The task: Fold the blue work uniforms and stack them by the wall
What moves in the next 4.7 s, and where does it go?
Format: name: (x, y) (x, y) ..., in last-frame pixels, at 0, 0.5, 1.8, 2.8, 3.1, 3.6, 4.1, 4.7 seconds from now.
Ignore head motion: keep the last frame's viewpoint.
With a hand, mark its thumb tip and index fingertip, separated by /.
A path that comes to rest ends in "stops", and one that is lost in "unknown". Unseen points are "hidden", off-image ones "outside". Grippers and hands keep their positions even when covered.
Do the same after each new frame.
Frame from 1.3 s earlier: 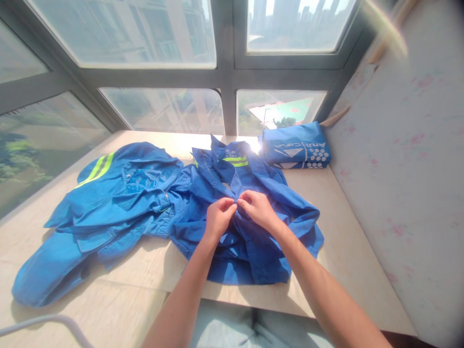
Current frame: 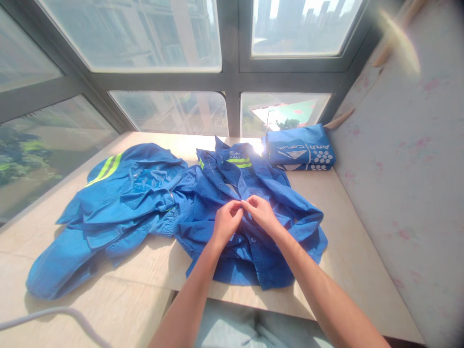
blue work jacket with yellow stripes: (247, 220) (247, 221) (247, 220) (246, 221) (245, 222) (245, 225) (248, 228) (247, 233)
left hand: (244, 209)/(246, 208) (242, 207)/(243, 209) (226, 192)/(222, 189) (222, 186)/(224, 186) (225, 183)/(226, 182) (233, 187)/(236, 185) (236, 206)/(238, 205) (230, 211)/(229, 208)
right hand: (242, 200)/(246, 207) (245, 208)/(244, 205) (246, 193)/(247, 197) (240, 180)/(237, 178) (238, 179)/(235, 174) (240, 181)/(239, 175) (244, 207)/(240, 202) (241, 207)/(241, 206)

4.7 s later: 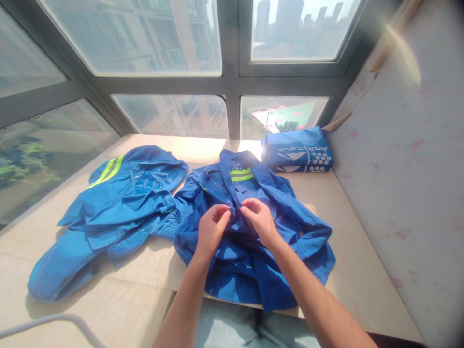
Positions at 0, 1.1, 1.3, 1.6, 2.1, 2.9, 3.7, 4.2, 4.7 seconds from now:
left hand: (231, 212)/(229, 209) (229, 209)/(230, 207) (231, 210)/(233, 208) (233, 210)/(234, 207) (222, 205)/(222, 202) (228, 206)/(229, 200) (231, 207)/(233, 197) (231, 204)/(231, 198) (229, 201)/(227, 203)
right hand: (242, 208)/(242, 206) (233, 204)/(231, 207) (234, 204)/(231, 206) (234, 203)/(231, 205) (238, 201)/(241, 208) (231, 202)/(230, 205) (233, 202)/(231, 206) (236, 198)/(236, 202) (237, 204)/(237, 199)

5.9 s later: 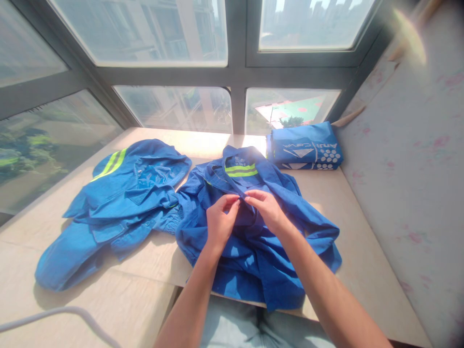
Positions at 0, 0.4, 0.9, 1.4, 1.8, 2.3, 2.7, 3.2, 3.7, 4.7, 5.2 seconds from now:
blue work jacket with yellow stripes: (251, 230) (250, 230) (251, 230) (251, 230) (251, 229) (251, 229) (250, 229) (250, 230) (251, 229) (253, 240) (254, 243)
left hand: (240, 202)/(240, 198) (240, 202)/(241, 199) (236, 198)/(233, 198) (238, 202)/(237, 202) (232, 200)/(228, 200) (236, 205)/(237, 204) (234, 203)/(230, 203) (234, 205)/(234, 203) (238, 207)/(237, 209) (230, 196)/(220, 186) (237, 196)/(224, 182)
right hand: (243, 199)/(243, 196) (243, 200)/(241, 196) (243, 208)/(231, 200) (240, 199)/(240, 201) (246, 191)/(245, 197) (240, 201)/(239, 205) (245, 196)/(244, 201) (238, 202)/(238, 205) (238, 197)/(240, 203) (256, 227)/(253, 226) (243, 194)/(241, 193)

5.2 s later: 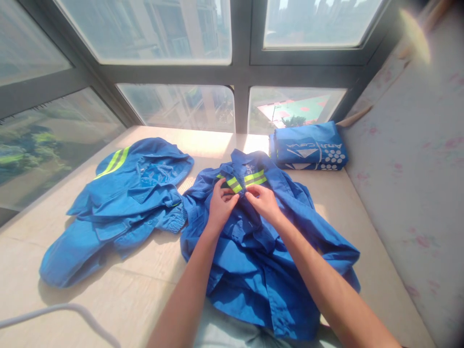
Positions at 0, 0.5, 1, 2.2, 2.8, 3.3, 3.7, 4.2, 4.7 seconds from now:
left hand: (240, 195)/(227, 181) (236, 193)/(227, 187) (239, 196)/(238, 192) stops

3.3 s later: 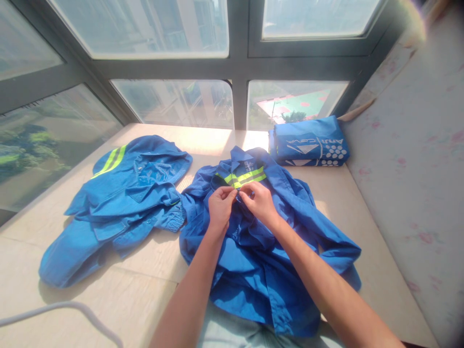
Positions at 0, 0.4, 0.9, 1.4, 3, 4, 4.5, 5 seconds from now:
blue work jacket with yellow stripes: (257, 240) (257, 239) (258, 239) (257, 239) (248, 196) (250, 206) stops
left hand: (238, 190)/(234, 190) (239, 191)/(238, 190) (242, 191)/(237, 191) (242, 189)/(238, 189) (227, 116)/(223, 104) (207, 260)/(211, 256) (223, 251)/(215, 226) (219, 250)/(215, 229)
right hand: (241, 193)/(240, 193) (243, 189)/(242, 194) (246, 189)/(243, 192) (244, 184)/(245, 189) (272, 113)/(272, 101) (309, 260)/(297, 244) (341, 221)/(333, 208) (313, 254)/(309, 243)

